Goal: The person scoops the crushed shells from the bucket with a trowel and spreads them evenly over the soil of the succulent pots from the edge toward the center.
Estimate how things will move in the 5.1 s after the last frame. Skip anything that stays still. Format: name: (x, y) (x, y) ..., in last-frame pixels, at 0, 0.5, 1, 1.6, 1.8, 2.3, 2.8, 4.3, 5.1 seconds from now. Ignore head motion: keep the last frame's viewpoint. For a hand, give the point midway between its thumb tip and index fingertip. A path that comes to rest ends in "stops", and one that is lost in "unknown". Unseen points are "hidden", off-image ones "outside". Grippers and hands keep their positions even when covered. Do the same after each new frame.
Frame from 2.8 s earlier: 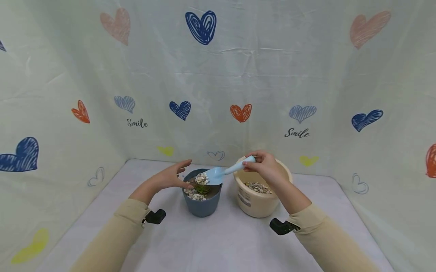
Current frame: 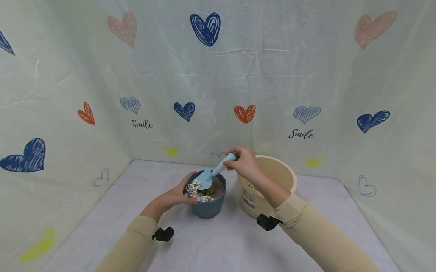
light blue plastic trowel: (215, 172) (214, 171) (213, 172) (214, 171) (213, 170) (213, 170) (212, 169) (226, 174) (222, 174)
right hand: (222, 160) (221, 159) (220, 159) (219, 159) (219, 159) (219, 158) (217, 158) (231, 155) (223, 153)

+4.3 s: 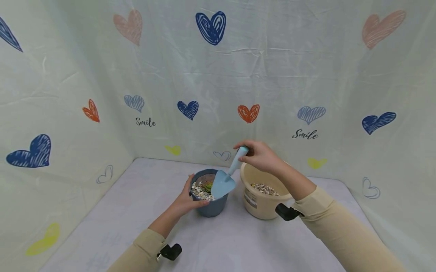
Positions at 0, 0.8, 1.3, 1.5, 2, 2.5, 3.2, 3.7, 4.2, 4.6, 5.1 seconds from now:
light blue plastic trowel: (230, 173) (225, 174) (220, 173) (217, 173) (217, 174) (212, 173) (223, 162) (264, 158) (282, 176) (281, 181) (272, 184)
right hand: (235, 155) (226, 152) (223, 153) (219, 154) (221, 156) (215, 158) (236, 149) (280, 147) (292, 165) (289, 172) (281, 179)

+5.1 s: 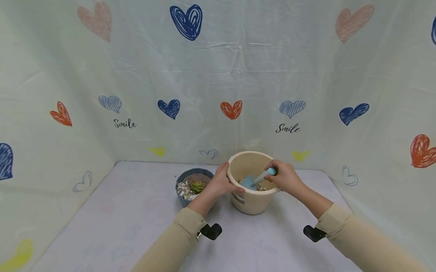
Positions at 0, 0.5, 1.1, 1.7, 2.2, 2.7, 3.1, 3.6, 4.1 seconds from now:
light blue plastic trowel: (258, 180) (256, 181) (258, 180) (262, 177) (265, 171) (254, 162) (228, 165) (213, 167) (206, 168)
left hand: (235, 176) (235, 176) (234, 176) (227, 174) (214, 166) (192, 166) (178, 170) (176, 176) (180, 184)
right hand: (266, 174) (264, 176) (270, 170) (278, 168) (286, 161) (275, 151) (247, 153) (228, 155) (216, 155)

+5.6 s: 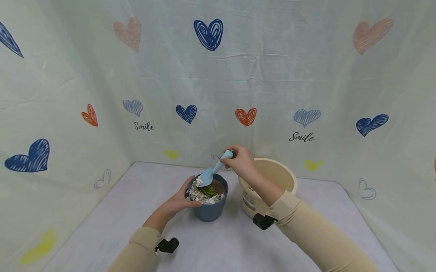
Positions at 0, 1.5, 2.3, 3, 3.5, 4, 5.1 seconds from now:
light blue plastic trowel: (215, 170) (229, 167) (277, 178) (275, 185) stops
left hand: (195, 190) (199, 183) (249, 183) stops
right hand: (219, 157) (244, 159) (289, 168) (283, 180) (279, 182) (276, 183) (285, 176)

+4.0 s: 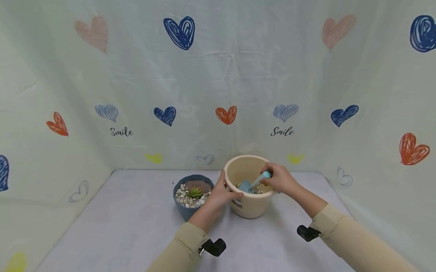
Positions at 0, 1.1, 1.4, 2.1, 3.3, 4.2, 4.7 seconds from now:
light blue plastic trowel: (253, 184) (255, 182) (257, 180) (259, 178) (249, 165) (212, 174) (209, 174)
left hand: (231, 182) (232, 182) (231, 181) (229, 178) (184, 170) (180, 189) (183, 189)
right hand: (259, 179) (268, 172) (272, 170) (277, 168) (270, 154) (227, 162) (222, 162)

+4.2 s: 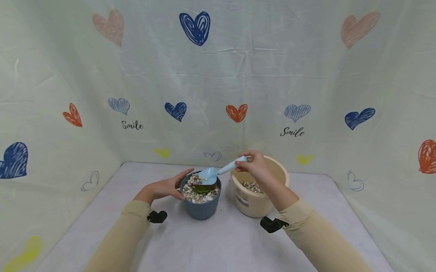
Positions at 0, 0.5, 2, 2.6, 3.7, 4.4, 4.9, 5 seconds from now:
light blue plastic trowel: (220, 172) (217, 172) (209, 170) (209, 169) (254, 160) (271, 177) (265, 180) (264, 180)
left hand: (187, 184) (190, 185) (190, 189) (190, 191) (219, 176) (241, 179) stops
right hand: (235, 160) (230, 160) (214, 154) (215, 153) (269, 144) (280, 167) (271, 174) (269, 174)

